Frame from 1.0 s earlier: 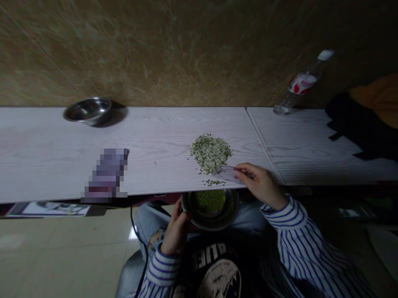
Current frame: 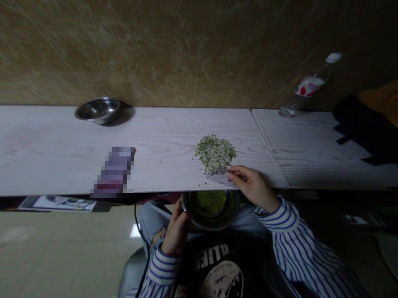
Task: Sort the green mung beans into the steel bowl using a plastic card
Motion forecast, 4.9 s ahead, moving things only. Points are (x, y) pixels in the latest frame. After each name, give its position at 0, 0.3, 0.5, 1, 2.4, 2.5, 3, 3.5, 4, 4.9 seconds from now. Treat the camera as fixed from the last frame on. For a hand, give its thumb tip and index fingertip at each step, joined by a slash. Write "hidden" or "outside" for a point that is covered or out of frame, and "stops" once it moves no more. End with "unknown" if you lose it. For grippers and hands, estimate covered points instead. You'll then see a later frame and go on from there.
steel bowl with green mung beans: (210, 208) (204, 208) (204, 208) (204, 207) (204, 207) (204, 207) (204, 207) (205, 207) (205, 206) (202, 207)
translucent purple plastic card: (220, 177) (206, 182) (213, 181) (225, 172) (220, 173) (220, 173) (216, 178) (222, 172) (223, 170) (215, 171)
left hand: (193, 211)/(188, 194) (186, 211)/(181, 196) (186, 212)/(181, 195) (188, 211)/(183, 194) (185, 209)/(181, 193) (185, 209)/(181, 193) (186, 209)/(182, 193) (186, 208)/(183, 193) (187, 208)/(183, 193) (184, 208)/(180, 192)
right hand: (229, 176)/(225, 172) (216, 181)/(211, 179) (223, 181)/(220, 178) (232, 172)/(230, 169) (229, 173)/(227, 170) (229, 173)/(227, 171) (227, 178)/(224, 175) (230, 172)/(228, 170) (229, 170)/(228, 169) (222, 169)/(220, 167)

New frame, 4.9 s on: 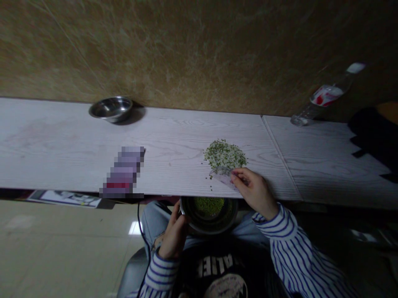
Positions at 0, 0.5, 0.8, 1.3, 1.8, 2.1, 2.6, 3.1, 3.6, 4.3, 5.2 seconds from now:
translucent purple plastic card: (225, 177) (231, 175) (227, 173) (225, 169) (221, 172) (221, 172) (225, 175) (234, 174) (234, 181) (235, 183) (225, 170)
right hand: (232, 176)/(230, 174) (239, 177)/(238, 175) (235, 174)/(234, 173) (234, 170)/(232, 168) (229, 171)/(227, 170) (230, 172)/(228, 170) (233, 174)/(231, 173) (240, 176)/(239, 174) (242, 181)/(241, 179) (245, 185)/(244, 183) (233, 171)/(231, 169)

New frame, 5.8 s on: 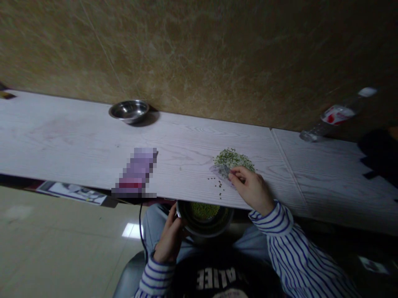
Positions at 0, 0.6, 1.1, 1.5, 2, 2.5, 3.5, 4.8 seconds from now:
steel bowl with green mung beans: (205, 217) (205, 218) (206, 219) (206, 219) (205, 220) (205, 221) (210, 223) (215, 233)
translucent purple plastic card: (223, 173) (225, 175) (237, 191) (236, 190) (222, 174) (216, 182) (217, 178) (245, 186)
left hand: (186, 218)/(182, 200) (186, 219)/(183, 201) (189, 218)/(185, 201) (189, 218)/(185, 200) (185, 220)/(182, 202) (184, 220)/(182, 202) (189, 225)/(186, 205) (197, 242)/(191, 224)
right hand: (230, 175)/(227, 173) (231, 177)/(230, 175) (247, 194)/(245, 192) (245, 191)/(243, 190) (230, 176)/(227, 173) (225, 180)/(221, 179) (224, 178)/(222, 176) (255, 190)/(250, 184)

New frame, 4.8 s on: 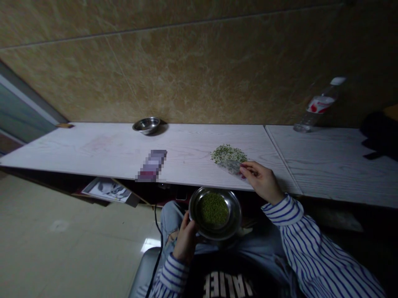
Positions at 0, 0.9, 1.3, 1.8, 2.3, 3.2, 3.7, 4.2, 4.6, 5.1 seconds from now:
steel bowl with green mung beans: (215, 214) (228, 203) (231, 207) (223, 202) (221, 198) (227, 197) (229, 197) (234, 197) stops
translucent purple plastic card: (233, 167) (240, 153) (244, 150) (250, 147) (253, 147) (252, 150) (249, 153) (242, 173) (234, 166) (230, 158)
left hand: (199, 218)/(195, 208) (212, 204)/(210, 197) (214, 207)/(212, 198) (205, 199)/(205, 193) (207, 197)/(204, 190) (214, 197)/(210, 190) (215, 196)/(210, 189) (219, 195)/(216, 188) stops
right hand: (240, 169)/(238, 166) (248, 155)/(246, 154) (253, 153)/(251, 151) (257, 151)/(257, 150) (260, 151)/(261, 150) (259, 152)/(260, 152) (258, 153)/(257, 153) (250, 170)/(245, 170) (241, 162)/(237, 162) (237, 154)/(233, 154)

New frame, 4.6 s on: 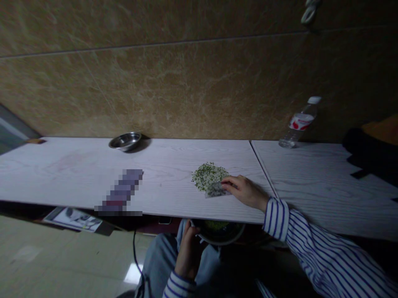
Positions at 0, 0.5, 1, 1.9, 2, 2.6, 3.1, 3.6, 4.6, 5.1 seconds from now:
translucent purple plastic card: (216, 190) (212, 179) (214, 173) (212, 176) (212, 176) (216, 174) (215, 180) (217, 185) (223, 186) (240, 174)
right hand: (223, 185)/(219, 184) (219, 175)/(215, 175) (222, 170)/(218, 170) (220, 173)/(215, 172) (219, 174)/(215, 173) (223, 170)/(219, 170) (223, 176)/(219, 176) (224, 182)/(219, 181) (231, 183)/(227, 183) (247, 174)/(246, 174)

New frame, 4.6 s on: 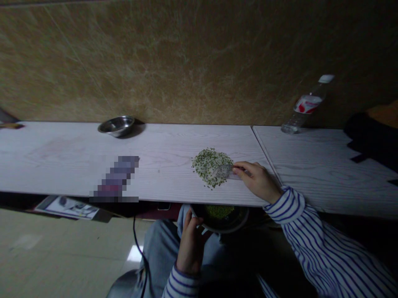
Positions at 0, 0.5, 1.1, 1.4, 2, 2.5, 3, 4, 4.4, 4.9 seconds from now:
translucent purple plastic card: (226, 171) (242, 160) (239, 166) (237, 173) (246, 169) (239, 177) (236, 183) (248, 188) stops
right hand: (235, 169)/(230, 168) (250, 160)/(249, 159) (243, 165)/(246, 165) (241, 171)/(243, 172) (250, 167)/(253, 168) (244, 177)/(246, 176) (239, 180)/(241, 182) (258, 187)/(256, 186) stops

